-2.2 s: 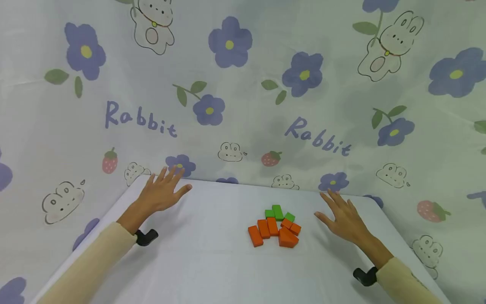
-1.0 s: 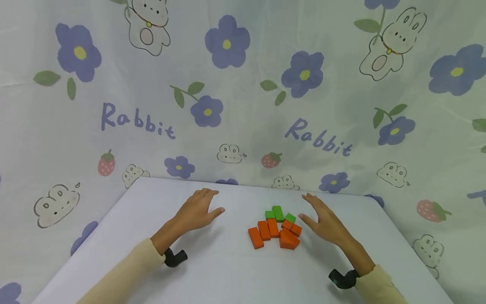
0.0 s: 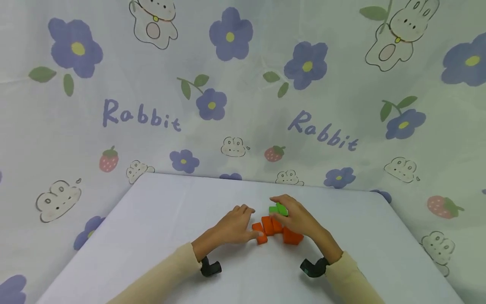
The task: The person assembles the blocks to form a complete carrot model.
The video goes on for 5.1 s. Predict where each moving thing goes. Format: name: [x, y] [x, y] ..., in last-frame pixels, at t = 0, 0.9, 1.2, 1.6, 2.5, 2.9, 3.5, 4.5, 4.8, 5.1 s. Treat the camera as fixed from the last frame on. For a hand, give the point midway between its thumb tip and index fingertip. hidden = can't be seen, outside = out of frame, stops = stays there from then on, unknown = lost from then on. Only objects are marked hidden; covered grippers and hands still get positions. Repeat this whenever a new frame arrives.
orange rectangular block: [259, 233] [250, 226] [227, 211] [217, 213] [217, 217] [221, 217] [233, 221] stops
orange rectangular block: [267, 225] [267, 227] [266, 226] [265, 226] [265, 226] [262, 221] [245, 219] [242, 221] stops
left hand: [254, 226] [247, 230] [224, 216] [212, 215] [212, 220] [217, 220] [229, 223] [229, 221] stops
right hand: [266, 210] [263, 223] [260, 225] [260, 228] [262, 232] [257, 226] [240, 222] [237, 227] stops

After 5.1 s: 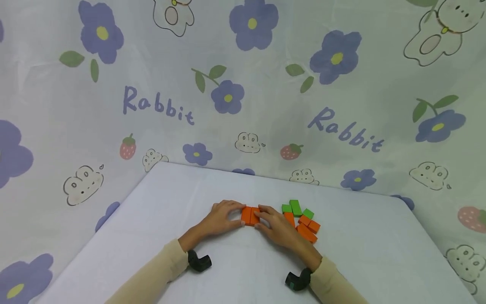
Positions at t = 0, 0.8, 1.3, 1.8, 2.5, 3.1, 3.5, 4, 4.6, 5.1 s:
orange rectangular block: [289, 219] [289, 219] [290, 222] [288, 226] [278, 214] [267, 214] stops
right hand: [249, 222] [271, 211] [286, 222] [283, 229] [273, 217] [261, 216] stops

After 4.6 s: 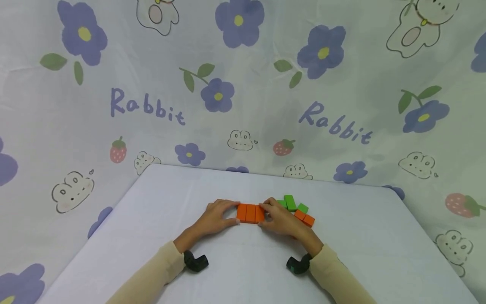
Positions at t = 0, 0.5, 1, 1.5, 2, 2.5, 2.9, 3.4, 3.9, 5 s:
small orange square block: [309, 220] [309, 220] [309, 220] [309, 220] [308, 221] [310, 219] [312, 219] [298, 207] [269, 210] [249, 223]
right hand: [253, 217] [254, 216] [261, 211] [302, 213] [307, 225] [310, 224] [311, 223] [297, 212] [268, 214] [246, 226]

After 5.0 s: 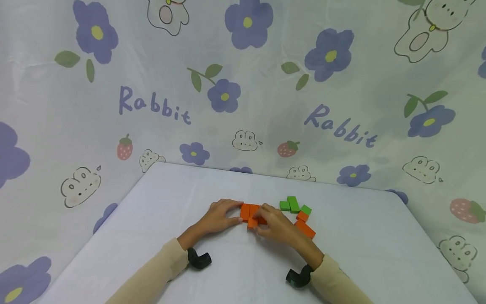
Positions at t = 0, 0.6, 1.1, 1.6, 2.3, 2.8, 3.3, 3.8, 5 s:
right hand: [250, 226] [247, 228] [246, 229] [247, 230] [264, 217] [301, 216] stops

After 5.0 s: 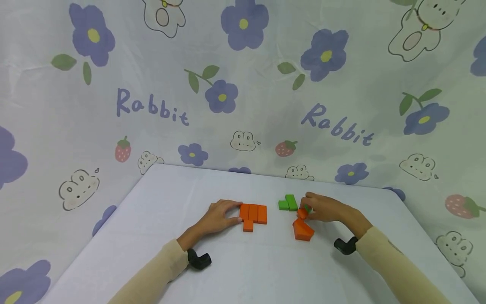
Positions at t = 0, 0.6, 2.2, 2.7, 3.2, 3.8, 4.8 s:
small orange square block: [302, 213] [285, 208] [258, 225] stops
right hand: [302, 218] [283, 213] [254, 229] [254, 230] [254, 230] [254, 231] [296, 222]

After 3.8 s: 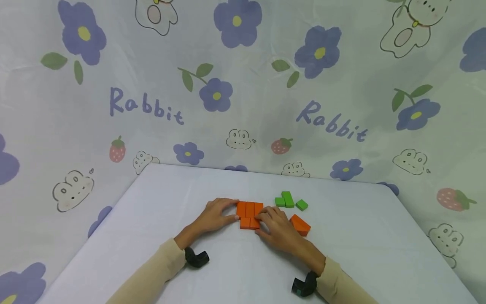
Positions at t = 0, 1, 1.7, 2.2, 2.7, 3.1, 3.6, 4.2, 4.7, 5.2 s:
orange rectangular block: [301, 223] [301, 223] [300, 224] [301, 220] [302, 217] [293, 211] [262, 217] [249, 225] [249, 229] [248, 231]
right hand: [251, 228] [292, 219] [300, 229] [301, 228] [303, 223] [295, 217] [263, 222] [250, 229] [249, 233] [248, 236]

